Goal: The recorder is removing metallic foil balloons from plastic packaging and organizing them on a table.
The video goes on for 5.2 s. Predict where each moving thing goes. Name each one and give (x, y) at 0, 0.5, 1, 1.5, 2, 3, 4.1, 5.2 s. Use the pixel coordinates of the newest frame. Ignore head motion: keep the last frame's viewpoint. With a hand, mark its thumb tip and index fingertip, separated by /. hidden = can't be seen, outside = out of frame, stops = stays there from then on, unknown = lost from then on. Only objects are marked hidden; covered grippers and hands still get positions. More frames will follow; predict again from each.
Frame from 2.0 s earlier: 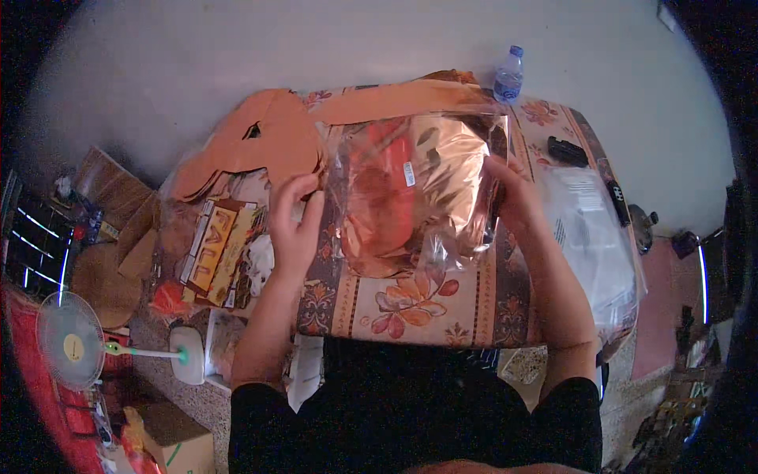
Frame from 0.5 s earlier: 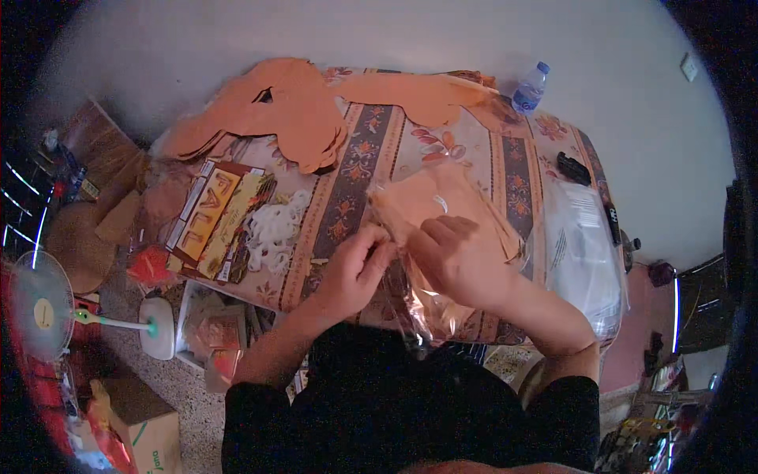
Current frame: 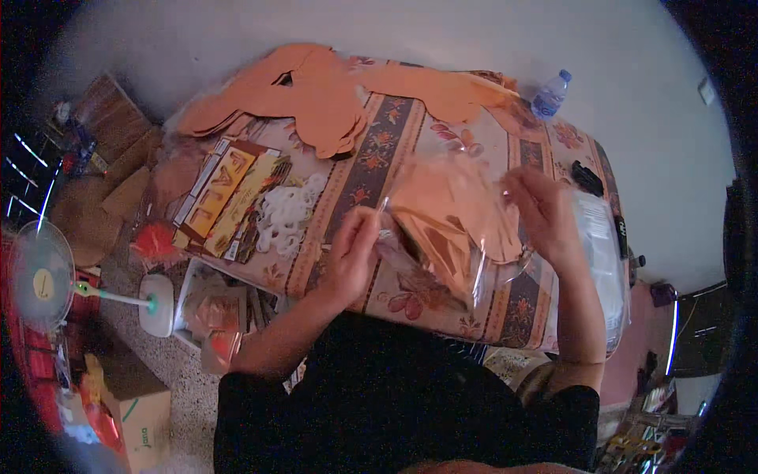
rose-gold foil letter F balloon stack: (450, 225) (472, 221) (512, 215) (496, 215) (534, 195) (479, 166) (463, 175) (508, 134)
clear plastic packaging bag: (444, 231) (449, 232) (499, 225) (518, 232) (506, 198) (261, 341) hidden hidden
left hand: (374, 219)/(382, 225) (419, 208)/(431, 208) (492, 236)/(494, 229) (520, 286)/(526, 270) (418, 209)/(417, 167) (221, 350)/(219, 340) (312, 337)/(311, 332) (454, 84)/(436, 46)
right hand: (513, 189)/(508, 184) (466, 263)/(478, 227) (530, 230)/(519, 184) (534, 227)/(523, 198) (618, 185)/(617, 163) (529, 234)/(525, 192) (522, 187)/(516, 175) (558, 93)/(532, 67)

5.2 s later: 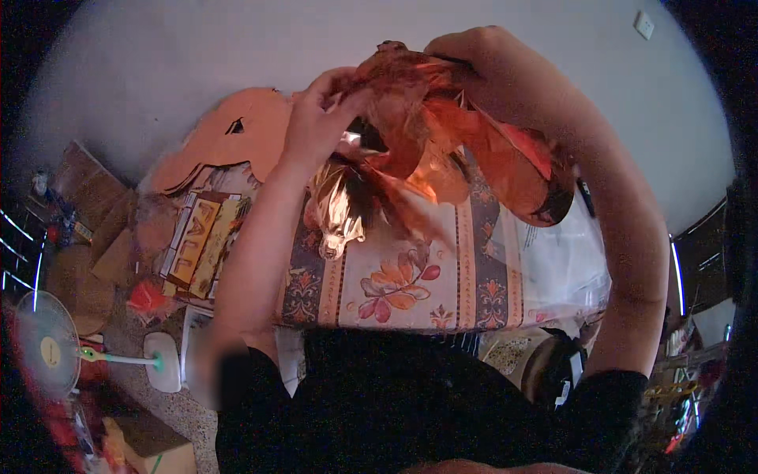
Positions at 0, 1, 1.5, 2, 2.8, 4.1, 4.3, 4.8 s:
rose-gold foil letter F balloon stack: (426, 130) (473, 129) (455, 132) (385, 89) (383, 112) (373, 109) stops
rose-gold foil letter L balloon stack: hidden hidden hidden hidden hidden hidden (170, 204) (98, 128)
clear plastic packaging bag: hidden hidden hidden hidden hidden hidden (170, 204) (87, 123)
left hand: (369, 99)/(352, 69) (373, 174)/(368, 153) (346, 168)/(347, 165) (299, 90)/(304, 87) (327, 102)/(328, 88) (141, 196)/(146, 205) (152, 184)/(148, 191) (72, 124)/(66, 133)
right hand: (457, 78)/(427, 63) (507, 41)/(488, 33) (522, 80)/(508, 76) (459, 65)/(450, 55) (432, 96)/(431, 80) (308, 217)/(294, 186) stops

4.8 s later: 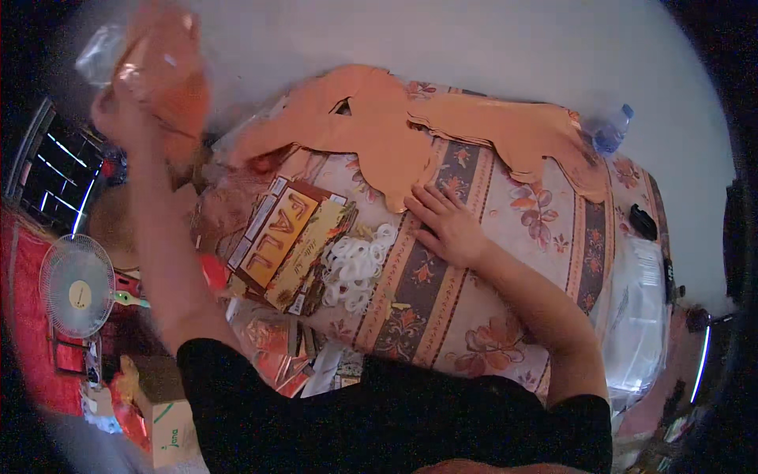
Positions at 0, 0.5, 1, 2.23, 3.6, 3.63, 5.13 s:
rose-gold foil letter L balloon stack: (163, 83) (426, 108) (527, 204) (521, 224) (515, 238) (516, 239) (527, 265)
clear plastic packaging bag: (148, 77) (434, 102) (528, 200) (521, 222) (517, 239) (518, 240) (527, 260)
left hand: (128, 77)/(120, 87) (296, 46)/(298, 50) (460, 152)/(461, 147) (468, 199)/(466, 198) (529, 300)/(525, 289) (531, 294)/(526, 283) (554, 252)/(546, 263)
right hand: (420, 232)/(411, 196) (504, 176)/(499, 149) (578, 202)/(563, 190) (586, 202)/(561, 192) (563, 288)/(566, 279) (567, 282)/(571, 273) (577, 304)/(578, 299)

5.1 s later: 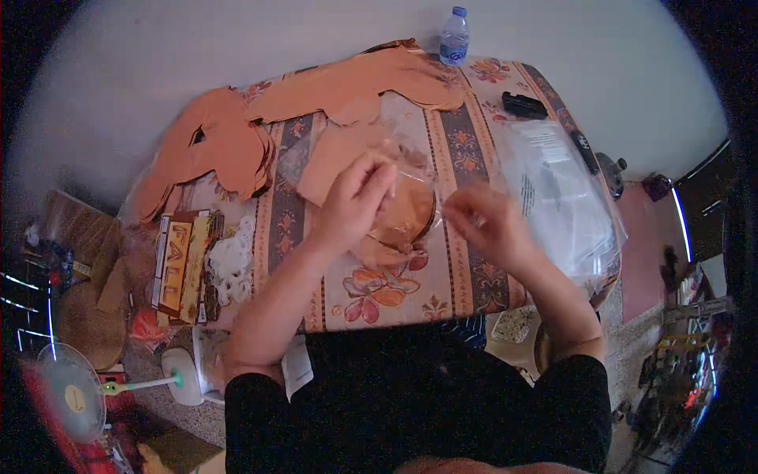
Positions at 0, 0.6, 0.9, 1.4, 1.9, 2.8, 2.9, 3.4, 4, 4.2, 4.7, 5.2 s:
rose-gold foil letter L balloon stack: (370, 192) (369, 195) (369, 196) (367, 186) (366, 189) (428, 153) (448, 126) (418, 169) (389, 186) (388, 192) (390, 197) (398, 191)
clear plastic packaging bag: (367, 187) (368, 189) (369, 190) (367, 186) (366, 187) (408, 152) (426, 131) (233, 262) (260, 375) hidden hidden hidden
left hand: (390, 167)/(389, 182) (378, 205)/(375, 177) (373, 219)/(368, 186) (372, 219)/(368, 188) (372, 219)/(369, 190) (306, 140)/(317, 143) (305, 160)/(316, 154) (171, 349)/(171, 340) (241, 367)/(242, 364) (270, 315)/(268, 307) (311, 365)/(313, 356) (350, 253)/(358, 205)
right hand: (452, 208)/(455, 203) (443, 224)/(424, 214) (430, 227)/(415, 218) (418, 212)/(412, 205) (421, 231)/(403, 217) (500, 167)/(494, 142) (521, 153)/(523, 128) (516, 119)/(505, 112) (463, 143)/(460, 141) (454, 155)/(455, 154) (450, 156)/(446, 157) (451, 159)/(445, 162)

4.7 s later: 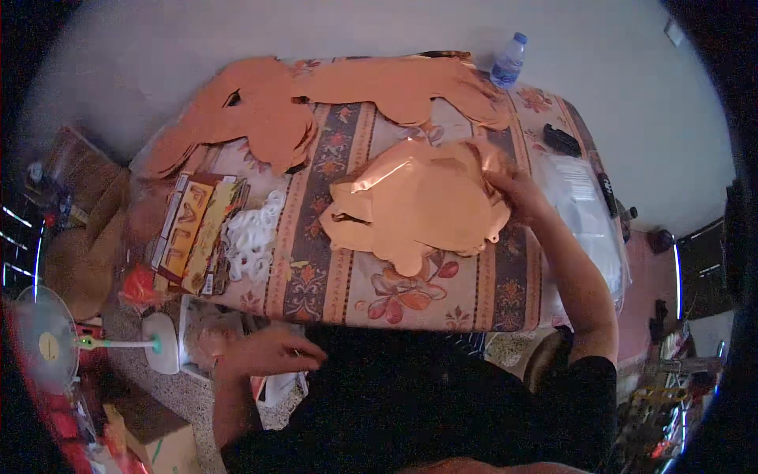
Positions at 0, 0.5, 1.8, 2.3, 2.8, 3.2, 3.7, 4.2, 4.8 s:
rose-gold foil letter L balloon stack: (420, 201) (433, 198) (410, 176) (396, 188) (395, 192) (405, 193) (403, 188) (401, 181) (384, 178)
left hand: (315, 358)/(317, 349) (377, 250)/(395, 204) (315, 166)/(320, 162) (286, 147)/(284, 139) (332, 158)/(322, 131) (411, 265)/(418, 222) (448, 252)/(448, 216) (432, 205)/(417, 214) (277, 125)/(281, 128)
right hand: (488, 174)/(482, 174) (486, 177)/(479, 179) (480, 177)/(477, 172) (483, 178)/(477, 168) (487, 179)/(483, 171) (487, 176)/(479, 169) (489, 192)/(482, 176) (488, 194)/(480, 171) (486, 199)/(486, 186)

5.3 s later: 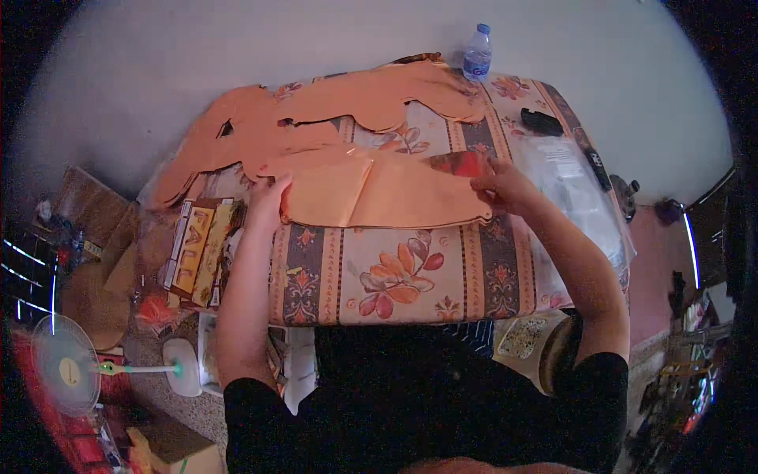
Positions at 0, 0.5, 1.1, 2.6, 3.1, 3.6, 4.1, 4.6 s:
rose-gold foil letter L balloon stack: (373, 187) (378, 176) (408, 109) (372, 59) (492, 39) (541, 68) (532, 106) (517, 90)
left hand: (286, 172)/(288, 171) (353, 210)/(331, 165) (355, 135)/(356, 109) (317, 46)/(319, 46) (439, 26)/(441, 27) (492, 66)/(492, 63) (501, 92)/(501, 96) (478, 86)/(485, 91)
right hand: (474, 185)/(474, 177) (480, 154)/(482, 150) (476, 93)/(438, 95) (466, 107)/(451, 107) (580, 62)/(576, 58) (586, 70)/(581, 65) (565, 117)/(565, 110) (559, 85)/(559, 83)

